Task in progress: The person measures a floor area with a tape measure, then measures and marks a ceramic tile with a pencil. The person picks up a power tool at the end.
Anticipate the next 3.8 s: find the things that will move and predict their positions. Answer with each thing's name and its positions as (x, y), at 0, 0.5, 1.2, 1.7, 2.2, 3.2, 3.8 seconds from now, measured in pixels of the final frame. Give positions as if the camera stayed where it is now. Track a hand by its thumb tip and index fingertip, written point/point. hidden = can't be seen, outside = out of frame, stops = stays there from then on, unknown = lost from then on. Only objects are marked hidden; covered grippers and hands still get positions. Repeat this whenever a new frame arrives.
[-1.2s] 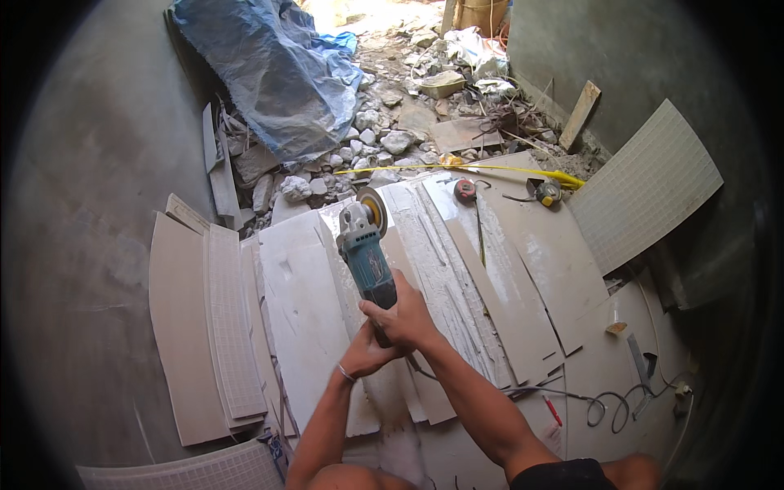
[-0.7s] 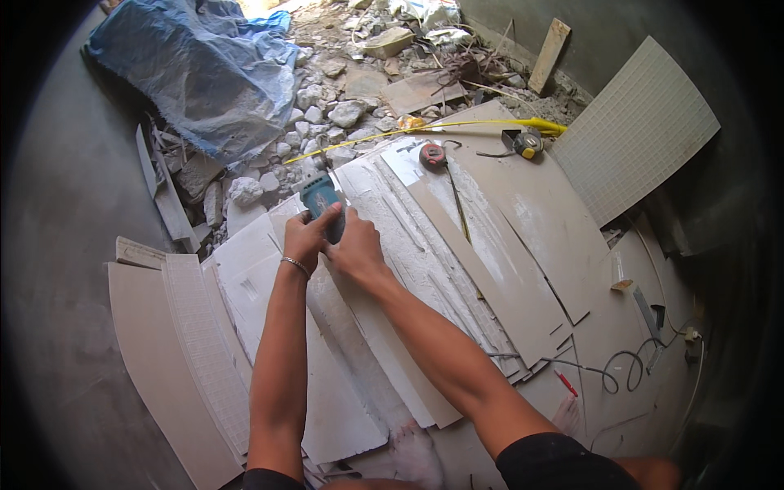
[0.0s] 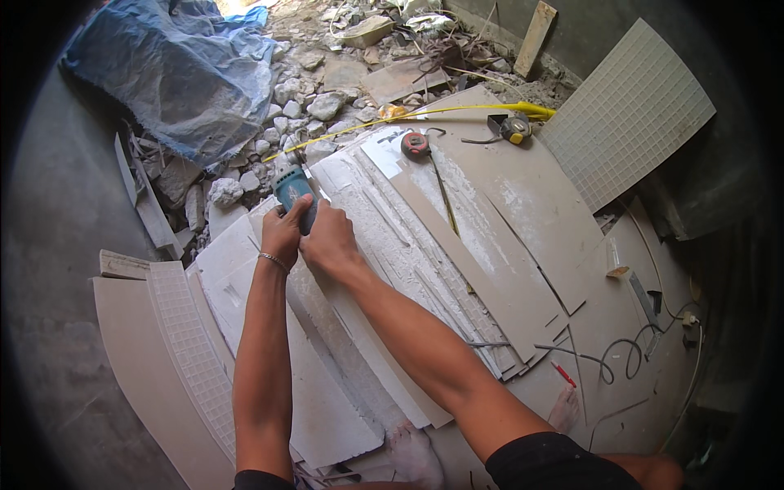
right hand: (302, 241)/(322, 214) (304, 237)/(320, 214) (303, 237)/(320, 214) (304, 238)/(320, 216) (305, 241)/(321, 218) (303, 245)/(323, 224) (306, 254)/(325, 230)

